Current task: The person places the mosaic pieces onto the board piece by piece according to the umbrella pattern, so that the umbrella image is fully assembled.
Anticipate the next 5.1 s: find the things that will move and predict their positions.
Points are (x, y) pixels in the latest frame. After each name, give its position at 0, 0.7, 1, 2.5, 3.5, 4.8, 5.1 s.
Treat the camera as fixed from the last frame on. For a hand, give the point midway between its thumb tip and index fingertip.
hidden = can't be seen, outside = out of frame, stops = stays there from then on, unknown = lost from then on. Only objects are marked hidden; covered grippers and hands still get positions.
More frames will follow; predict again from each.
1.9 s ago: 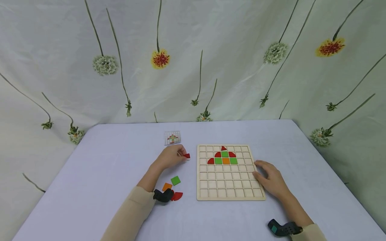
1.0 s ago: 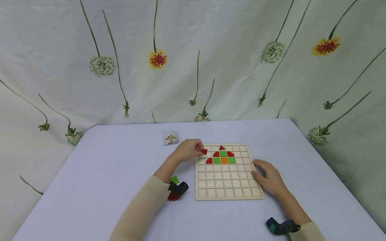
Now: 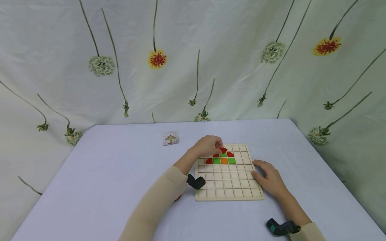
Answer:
red quarter-circle tile: (223, 151) (235, 157) (238, 160) stops
left hand: (214, 151) (226, 155) (230, 157) (232, 158) (209, 161) (173, 173) (169, 177)

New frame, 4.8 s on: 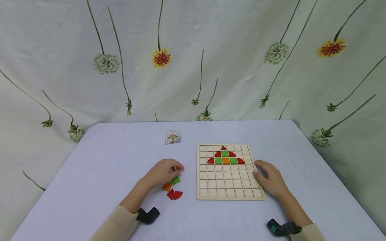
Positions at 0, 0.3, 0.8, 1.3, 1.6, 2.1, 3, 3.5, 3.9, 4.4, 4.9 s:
green square tile: (176, 180) (176, 180) (176, 179) (176, 176) (182, 173) (192, 170) (214, 162) (223, 163) (227, 166) stops
left hand: (175, 172) (171, 176) (170, 179) (172, 178) (178, 175) (188, 172) (208, 163) (215, 163) (220, 163) stops

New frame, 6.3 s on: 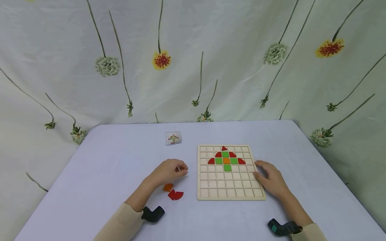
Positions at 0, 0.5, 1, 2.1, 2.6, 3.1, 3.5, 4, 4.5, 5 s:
orange square tile: (168, 187) (168, 187) (168, 187) (171, 173) (187, 167) (201, 165) (211, 166) (226, 172) (229, 175) (229, 176)
left hand: (180, 172) (167, 183) (162, 188) (164, 172) (181, 166) (194, 162) (204, 163) (218, 169) (221, 171) (222, 173)

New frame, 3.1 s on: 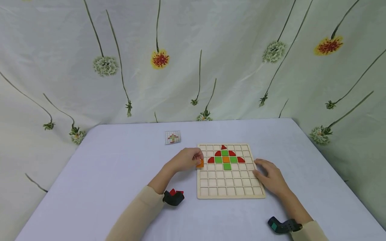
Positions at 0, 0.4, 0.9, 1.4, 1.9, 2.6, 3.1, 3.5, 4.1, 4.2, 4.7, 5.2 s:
orange square tile: (200, 164) (210, 165) (225, 171) (228, 174) stops
left hand: (193, 161) (203, 162) (217, 168) (220, 170) (222, 172) (221, 175) (210, 172) (190, 171) (177, 185) (176, 191) (173, 191) (175, 188)

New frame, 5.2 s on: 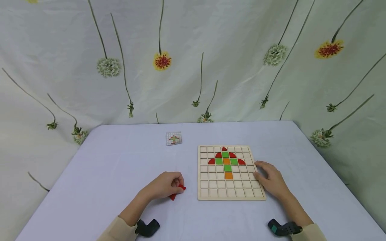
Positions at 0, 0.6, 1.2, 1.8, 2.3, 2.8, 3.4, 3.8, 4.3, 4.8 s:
red quarter-circle tile: (182, 187) (187, 183) (202, 180) (216, 181) (226, 183) (229, 183) stops
left hand: (176, 188) (180, 183) (195, 180) (209, 180) (218, 182) (221, 181) (220, 181) (220, 181) (211, 178) (197, 180)

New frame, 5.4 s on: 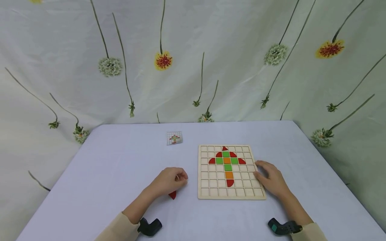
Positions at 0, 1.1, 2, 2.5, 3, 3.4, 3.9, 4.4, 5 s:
red quarter-circle tile: (173, 195) (173, 193) (179, 180) (189, 177) (199, 175) (208, 175) (212, 176) (216, 178) (219, 179)
left hand: (179, 181) (165, 194) (172, 182) (182, 179) (192, 177) (201, 177) (204, 178) (206, 180) (210, 180)

